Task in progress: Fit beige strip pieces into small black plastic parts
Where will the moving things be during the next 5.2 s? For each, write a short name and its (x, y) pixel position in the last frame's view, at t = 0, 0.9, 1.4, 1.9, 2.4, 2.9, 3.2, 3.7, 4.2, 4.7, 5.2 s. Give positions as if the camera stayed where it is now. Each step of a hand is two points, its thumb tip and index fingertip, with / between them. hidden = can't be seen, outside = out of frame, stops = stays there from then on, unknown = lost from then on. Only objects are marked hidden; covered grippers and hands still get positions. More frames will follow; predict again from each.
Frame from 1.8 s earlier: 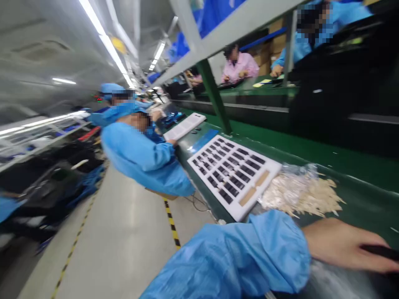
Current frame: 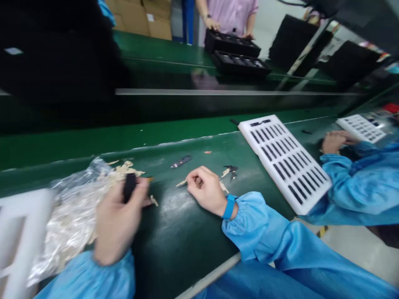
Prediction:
small black plastic part: (129, 187) (132, 188) (176, 198) (178, 187) stops
thin strip with beige backing: (182, 183) (150, 179) (182, 189) (188, 182) hidden hidden hidden hidden hidden hidden hidden
left hand: (150, 183)/(148, 185) (150, 182)/(151, 184) (180, 200)/(175, 195) (181, 196)/(182, 185) (186, 199)/(187, 187) (187, 199)/(187, 188) (187, 198)/(186, 188) (187, 199)/(186, 188) (186, 192)/(184, 190) (184, 191)/(181, 192) (183, 193)/(180, 185)
right hand: (189, 184)/(186, 186) (191, 176)/(192, 178) (179, 193)/(187, 197) (185, 187)/(190, 186) (183, 187)/(189, 187) (184, 188)/(189, 187) (185, 188)/(188, 188) (185, 188)/(188, 188) (185, 189)/(189, 190) (189, 183)/(194, 174) (187, 184)/(188, 179)

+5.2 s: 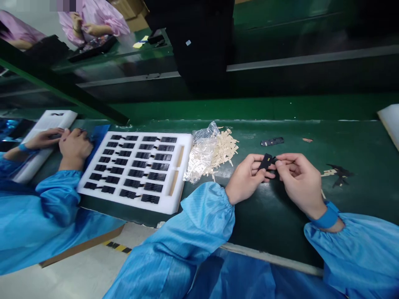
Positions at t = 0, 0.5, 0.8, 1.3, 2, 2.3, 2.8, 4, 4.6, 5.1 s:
left hand: (270, 169)/(267, 161) (271, 172)/(266, 164) (273, 173)/(269, 165) (277, 173)/(269, 166) (265, 172)/(270, 163) (268, 171)/(268, 164) (273, 171)/(269, 164) (279, 172)/(269, 165) (273, 171)/(270, 165) (271, 172)/(272, 165)
right hand: (277, 163)/(278, 159) (276, 167)/(277, 170) (277, 167)/(279, 170) (277, 169)/(280, 170) (277, 167)/(279, 169) (281, 163)/(285, 157) (274, 165)/(278, 166) (275, 164)/(281, 166) (277, 164)/(278, 166) (277, 167)/(277, 166)

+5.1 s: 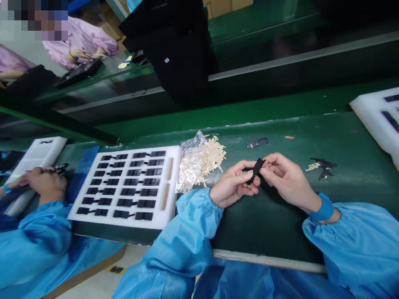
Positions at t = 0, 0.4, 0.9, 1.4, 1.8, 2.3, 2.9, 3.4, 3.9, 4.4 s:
small black plastic part: (256, 169) (258, 171) (258, 171) (259, 170) (261, 179) (257, 174) (257, 172) (277, 143) (303, 106) (303, 106)
small black plastic part: (257, 143) (257, 143) (257, 143) (257, 143) (257, 143) (257, 143) (257, 143) (261, 143) (252, 162) (251, 162)
left hand: (256, 174)/(259, 166) (255, 174)/(260, 168) (256, 174)/(261, 168) (256, 174)/(260, 168) (258, 179)/(263, 175) (256, 175)/(260, 172) (258, 173)/(256, 170) (254, 150)/(256, 142) (247, 165)/(249, 163) (250, 167)/(251, 164)
right hand: (260, 168)/(263, 167) (269, 162)/(271, 163) (267, 162)/(271, 165) (268, 158)/(270, 159) (265, 166)/(260, 172) (258, 171)/(254, 164) (266, 159)/(259, 165) (265, 157)/(260, 154) (286, 165)/(284, 166) (305, 173)/(310, 177)

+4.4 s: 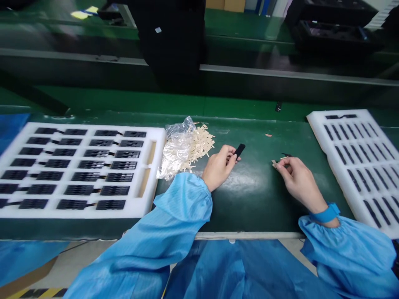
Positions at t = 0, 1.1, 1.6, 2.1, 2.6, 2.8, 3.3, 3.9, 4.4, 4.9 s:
small black plastic part: (239, 151) (232, 157) (212, 143) (229, 154) (231, 158) (226, 152) (224, 150) (227, 153) (235, 156) (239, 155)
thin strip with beige backing: (275, 164) hidden (239, 154) (240, 156) (238, 162) (240, 154) (236, 152) (241, 152) (245, 152) (245, 153)
left hand: (236, 156)/(237, 154) (232, 159)/(238, 157) (207, 148)/(210, 149) (234, 159)/(234, 158) (233, 163)/(237, 160) (230, 152)/(228, 151) (237, 153)/(232, 155) (225, 154)/(229, 152) (238, 162)/(234, 154) (243, 161)/(241, 158)
right hand: (278, 165)/(280, 168) (239, 157)/(237, 158) (242, 158)/(242, 158) (243, 158)/(241, 158) (240, 159)/(238, 160) (246, 153)/(245, 155) (240, 156)/(240, 159) (243, 151)/(241, 161) (241, 155)/(245, 161) (242, 157)/(245, 158)

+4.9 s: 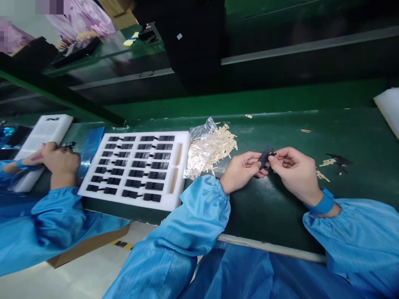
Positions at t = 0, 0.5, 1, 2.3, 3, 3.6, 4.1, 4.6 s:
right hand: (268, 159)/(272, 160) (269, 158)/(273, 159) (268, 158)/(273, 160) (274, 158)/(276, 152) (274, 160)/(276, 164) (272, 161)/(276, 164) (272, 159)/(275, 163) (279, 153)/(282, 148)

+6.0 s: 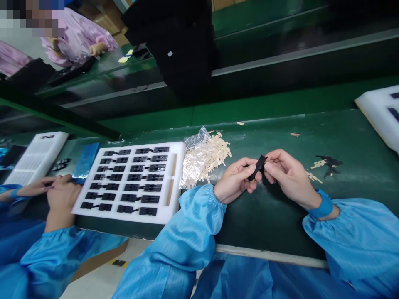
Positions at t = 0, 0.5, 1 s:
right hand: (262, 164)/(265, 163) (269, 159)/(271, 159) (270, 157)/(272, 161)

